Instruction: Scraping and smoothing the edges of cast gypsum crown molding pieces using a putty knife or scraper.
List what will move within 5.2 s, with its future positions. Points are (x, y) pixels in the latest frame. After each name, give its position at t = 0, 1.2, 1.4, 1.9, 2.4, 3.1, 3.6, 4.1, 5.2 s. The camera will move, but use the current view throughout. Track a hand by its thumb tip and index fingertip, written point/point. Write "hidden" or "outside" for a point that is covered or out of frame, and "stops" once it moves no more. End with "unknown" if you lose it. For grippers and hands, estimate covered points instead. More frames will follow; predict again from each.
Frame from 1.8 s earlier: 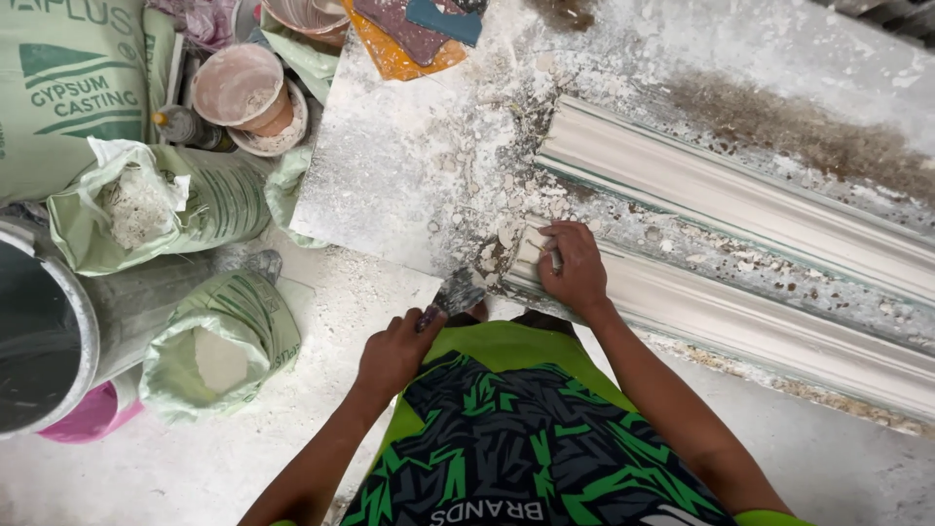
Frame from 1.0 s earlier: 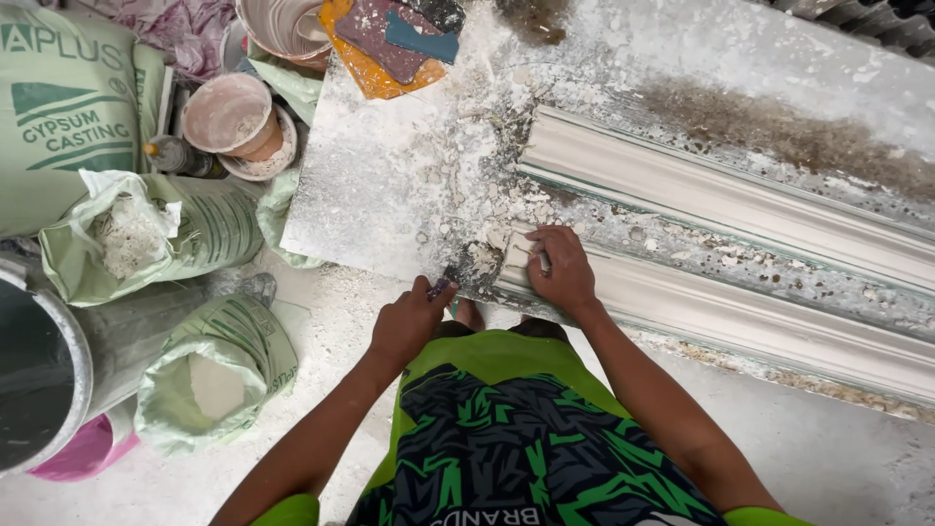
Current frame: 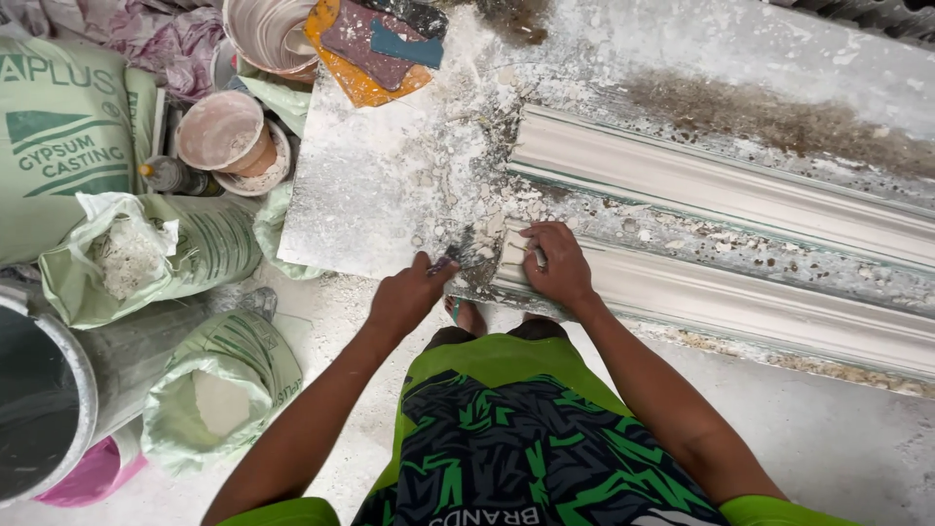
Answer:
putty knife with purple handle: (451, 254) (484, 207) (492, 219) (512, 226) (501, 228) (290, 236) (354, 235) (367, 206) (454, 133)
left hand: (438, 284)/(459, 261) (473, 235)/(491, 218) (489, 249)/(500, 227) (522, 257)/(522, 230) (510, 253)/(502, 230) (307, 238)/(301, 229) (374, 257)/(344, 242) (381, 216)/(391, 213) (441, 162)/(437, 139)
right hand: (531, 254)/(534, 251) (531, 255)/(537, 252) (539, 243)/(543, 236) (543, 227)/(543, 206) (538, 221)/(536, 197) (519, 239)/(511, 230) (586, 256)/(580, 250) (574, 268)/(568, 262) (635, 330)/(643, 322)

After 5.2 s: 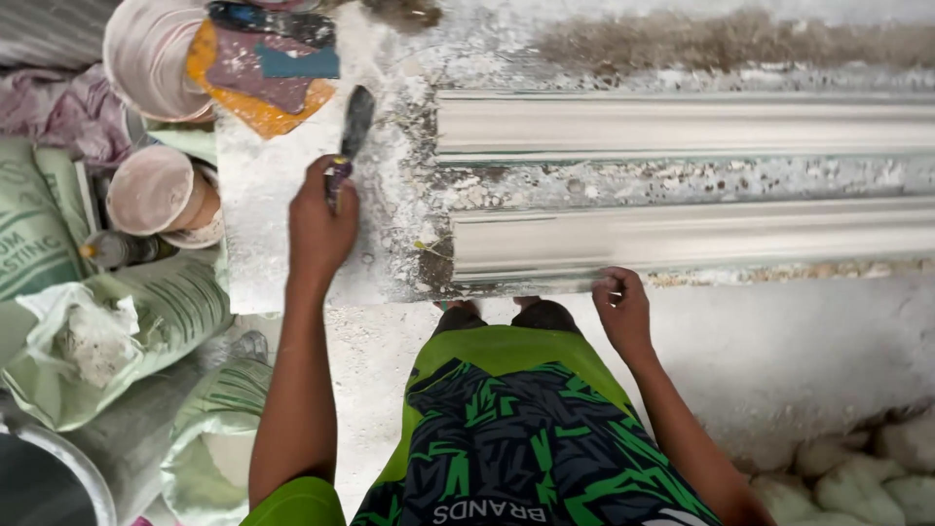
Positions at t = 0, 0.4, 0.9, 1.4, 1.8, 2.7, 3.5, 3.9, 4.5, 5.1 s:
putty knife with purple handle: (348, 149) (556, 215) (514, 212) (550, 212) (676, 184) (785, 176) (706, 248) (694, 254) (737, 245) (696, 212)
left hand: (344, 181)/(334, 159) (540, 230)/(541, 210) (470, 216)/(508, 198) (508, 216)/(546, 196) (646, 186)/(658, 176) (753, 177)/(764, 167) (721, 270)/(699, 260) (704, 276)/(681, 262) (741, 268)/(720, 249) (670, 224)/(684, 204)
right hand: (598, 284)/(603, 274) (673, 292)/(677, 284) (712, 269)/(760, 259) (718, 262)/(778, 257) (705, 244)/(760, 239) (710, 276)/(748, 248) (748, 266)/(735, 264) (722, 267)/(716, 261) (774, 288)/(765, 296) (824, 273)/(875, 280)

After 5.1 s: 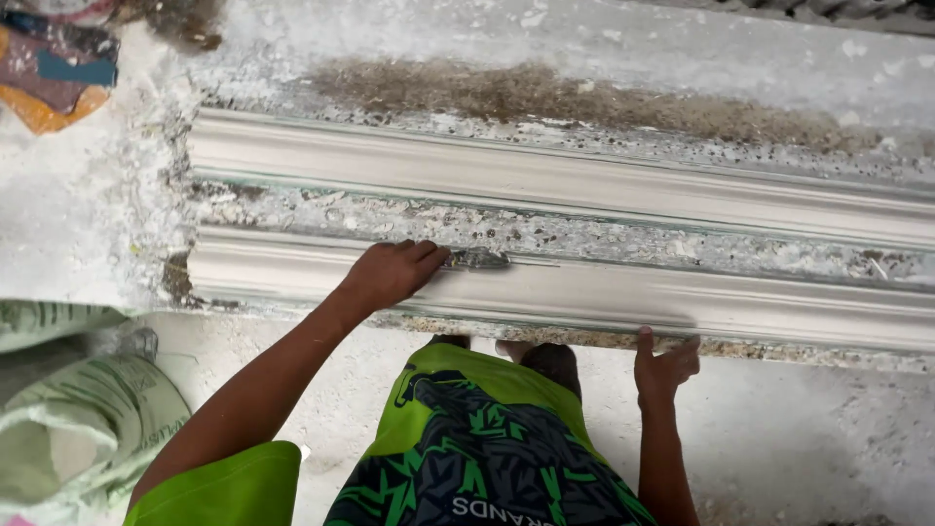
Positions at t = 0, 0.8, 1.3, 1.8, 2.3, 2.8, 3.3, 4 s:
putty knife with purple handle: (456, 259) (571, 271) (603, 273) (626, 274) (804, 298) outside outside outside
left hand: (428, 271)/(443, 250) (535, 271)/(564, 258) (572, 271)/(599, 260) (589, 272)/(622, 265) (769, 299)/(791, 288) (928, 296)/outside outside outside
right hand: (642, 328)/(702, 338) (651, 330)/(712, 332) (669, 331)/(728, 333) (674, 334)/(734, 327) (692, 358)/(749, 345) (921, 428)/(934, 405) outside outside

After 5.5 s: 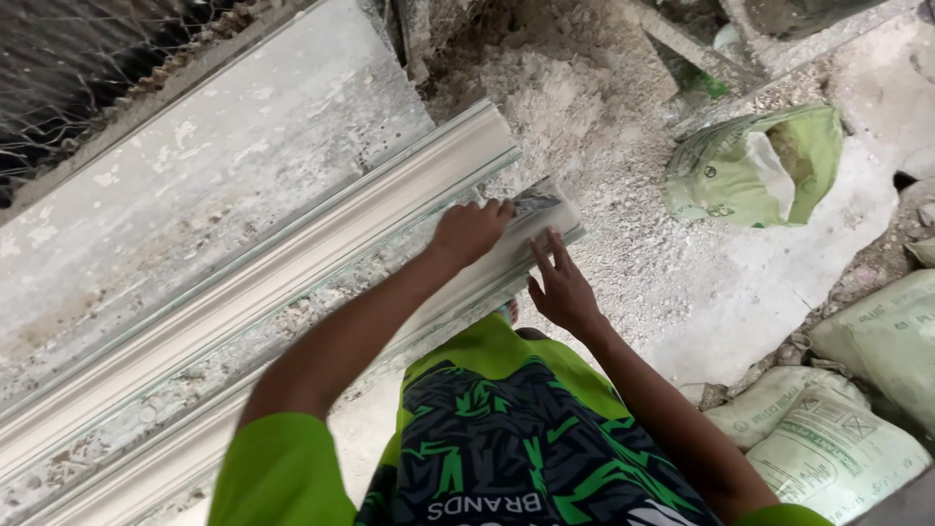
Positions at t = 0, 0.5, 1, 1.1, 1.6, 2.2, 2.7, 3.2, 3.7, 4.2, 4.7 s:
putty knife with purple handle: (517, 206) (553, 160) (391, 108) (379, 113) (370, 141) (358, 478) outside outside outside outside outside
left hand: (495, 223)/(503, 201) (530, 167)/(533, 159) (379, 108)/(350, 119) (366, 111)/(351, 134) (361, 179)/(367, 148) (392, 492)/(372, 490) outside outside outside outside outside
right hand: (529, 277)/(532, 236) (535, 278)/(533, 238) (539, 275)/(536, 241) (539, 274)/(537, 241) (528, 280)/(526, 246) (413, 381)/(391, 355) outside outside outside outside outside

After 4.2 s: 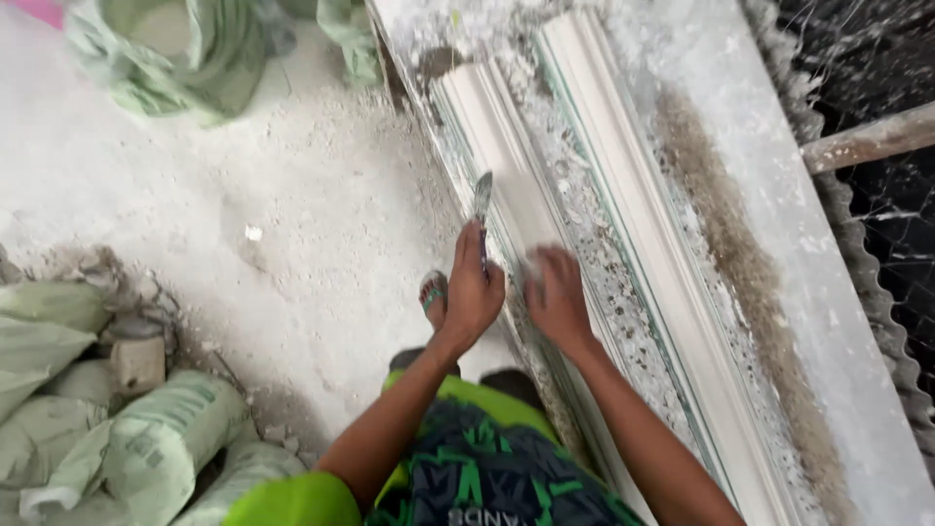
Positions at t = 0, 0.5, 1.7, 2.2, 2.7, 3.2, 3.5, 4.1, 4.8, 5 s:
putty knife with purple handle: (481, 219) (488, 193) (459, 107) (453, 75) (457, 73) (465, 138) (484, 127) (503, 136) (552, 246) (561, 272)
left hand: (490, 262)/(474, 220) (508, 241)/(487, 203) (473, 162)/(453, 127) (463, 121)/(449, 85) (461, 112)/(456, 76) (439, 145)/(452, 125) (458, 118)/(479, 116) (469, 120)/(484, 133) (526, 234)/(536, 241) (538, 260)/(548, 268)
right hand: (534, 288)/(535, 261) (502, 209)/(509, 178) (505, 201)/(512, 171) (505, 194)/(514, 166) (511, 194)/(519, 167) (526, 204)/(536, 175) (528, 232)/(543, 207) (546, 339)/(584, 359) (546, 337)/(583, 355) (541, 335)/(577, 357)

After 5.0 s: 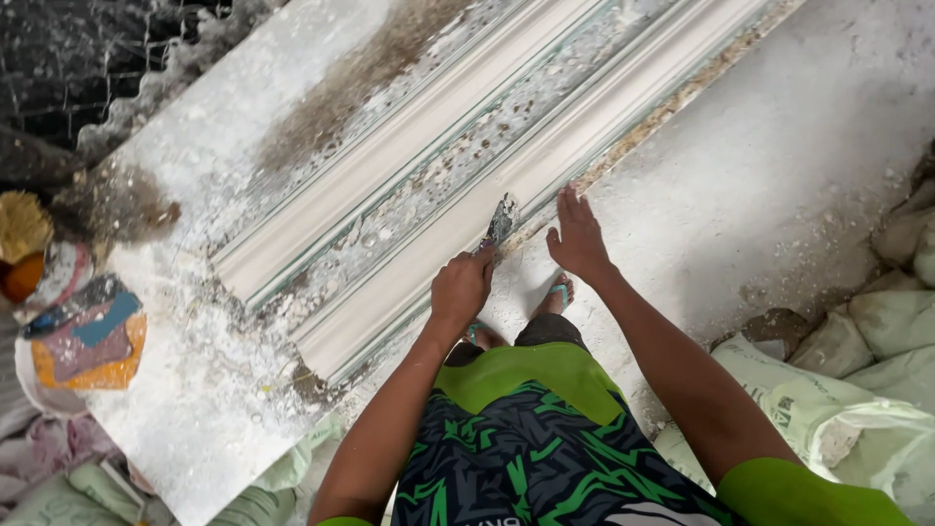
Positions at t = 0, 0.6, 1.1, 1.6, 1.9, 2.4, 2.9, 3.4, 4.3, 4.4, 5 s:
putty knife with purple handle: (494, 238) (612, 169) (810, 76) outside outside outside outside outside outside outside outside
left hand: (489, 265)/(493, 251) (610, 186)/(609, 184) (803, 95)/(801, 92) outside/(934, 21) outside outside outside outside outside outside outside
right hand: (553, 231)/(565, 191) (594, 235)/(593, 198) (779, 208)/(764, 187) (930, 128)/(916, 115) outside outside outside outside outside outside outside

